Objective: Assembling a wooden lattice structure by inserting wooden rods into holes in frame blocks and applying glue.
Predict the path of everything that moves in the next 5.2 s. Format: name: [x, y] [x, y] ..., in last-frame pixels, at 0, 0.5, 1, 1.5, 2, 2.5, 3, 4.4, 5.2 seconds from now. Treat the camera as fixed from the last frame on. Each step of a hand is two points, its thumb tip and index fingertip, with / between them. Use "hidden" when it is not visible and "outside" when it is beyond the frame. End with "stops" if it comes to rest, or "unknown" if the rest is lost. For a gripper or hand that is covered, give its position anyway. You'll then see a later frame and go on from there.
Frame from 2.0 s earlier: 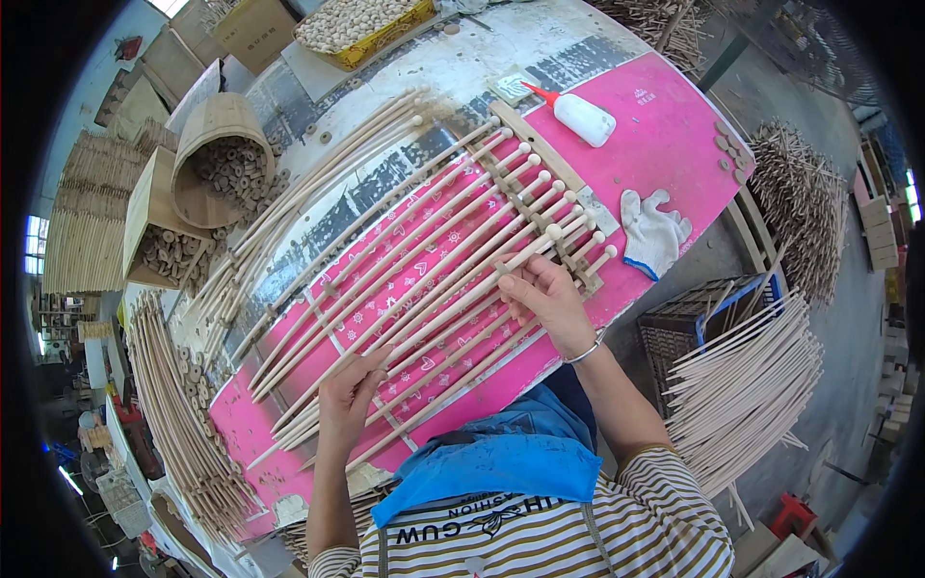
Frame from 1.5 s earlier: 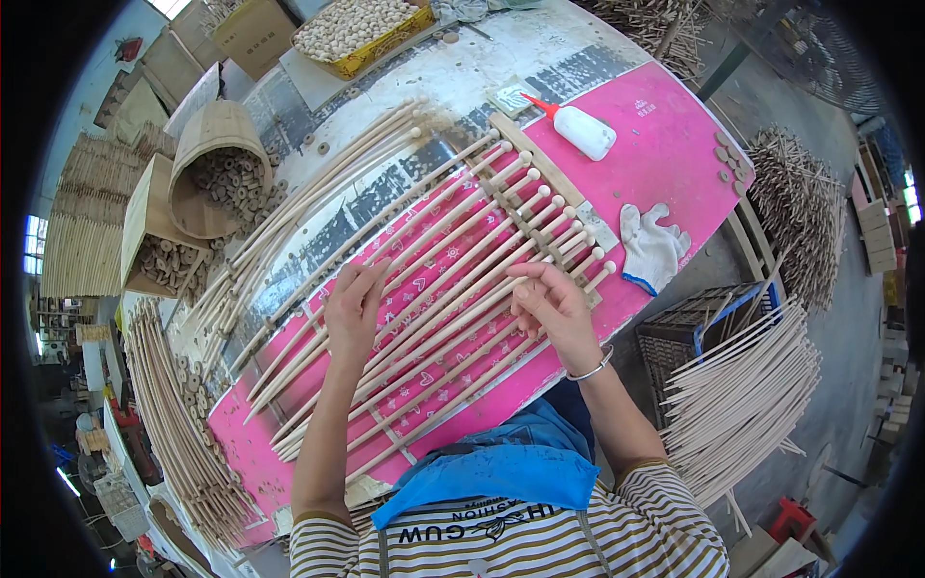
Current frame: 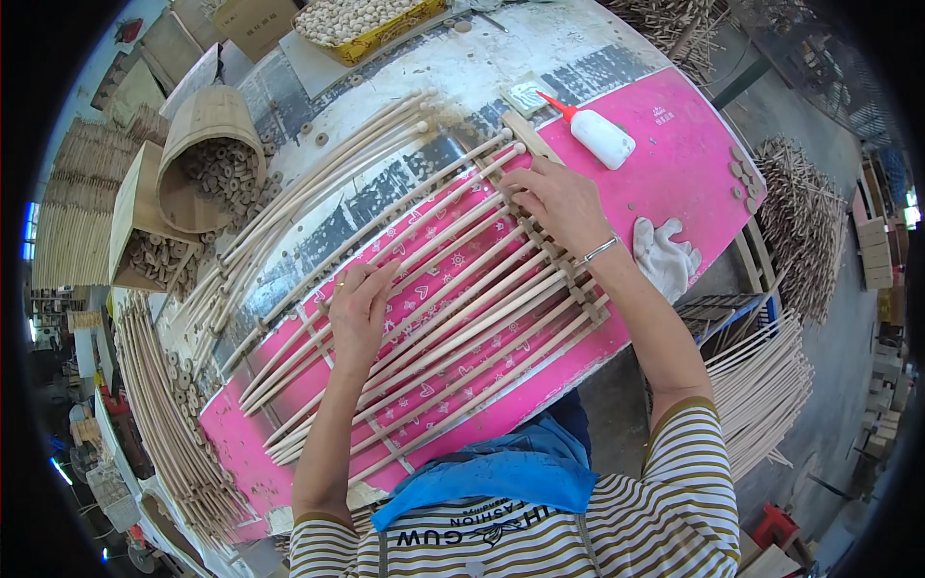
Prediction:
ball-tipped wooden rod: [367, 254] [367, 254] [367, 254] [367, 254] [367, 254] [367, 254] [352, 277] [473, 333] [428, 384]
left hand: [384, 286]/[393, 265] [395, 308]/[397, 283] [412, 322]/[416, 301] [409, 317]/[416, 297] [408, 316]/[418, 293] [319, 290]/[319, 264] [350, 281]/[349, 268] [394, 370]/[397, 355] [381, 406]/[380, 390]
right hand: [518, 196]/[509, 182] [555, 188]/[552, 175] [548, 215]/[543, 205] [538, 221]/[529, 207] [563, 201]/[556, 189] [606, 227]/[600, 213] [560, 256]/[552, 244] [404, 373]/[401, 356] [525, 316]/[508, 281]

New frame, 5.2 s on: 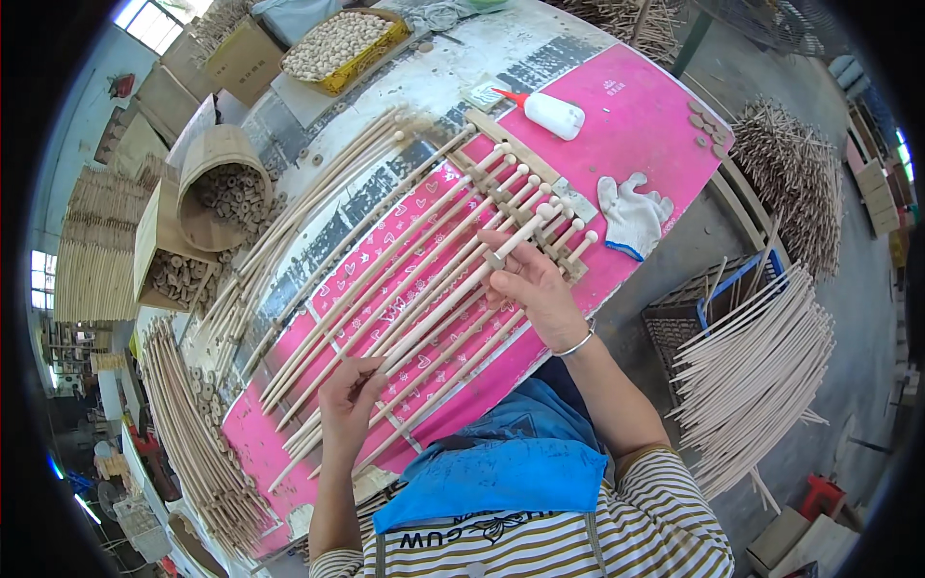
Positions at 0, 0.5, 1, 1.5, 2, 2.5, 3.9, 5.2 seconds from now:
ball-tipped wooden rod: [412, 337] [407, 333] [366, 267] [373, 253] [366, 251] [371, 257] [362, 283] [362, 283]
ball-tipped wooden rod: [341, 240] [341, 240] [341, 240] [341, 240] [341, 240] [341, 240] [377, 298] [400, 328]
left hand: [382, 379]/[380, 365] [377, 373]/[376, 360] [354, 280]/[352, 275] [375, 253]/[373, 248] [376, 251]/[372, 247] [377, 254]/[375, 249] [337, 353]/[330, 325] [360, 384]/[347, 347]
right hand: [494, 269]/[480, 245] [493, 259]/[483, 252] [508, 246]/[500, 242] [506, 243]/[497, 236] [467, 162]/[462, 155] [467, 175]/[463, 169] [410, 253]/[397, 261] [428, 297]/[416, 284]

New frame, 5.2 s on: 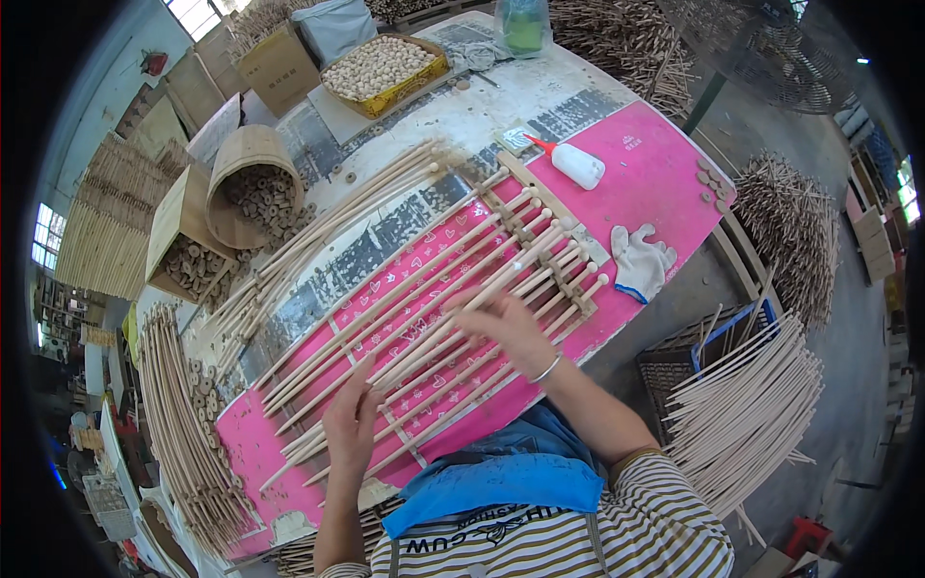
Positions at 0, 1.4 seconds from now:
ball-tipped wooden rod: [419, 348] [393, 306]
left hand: [377, 396]/[369, 359] [357, 340]/[360, 330]
right hand: [456, 320]/[445, 307] [523, 253]/[521, 255]

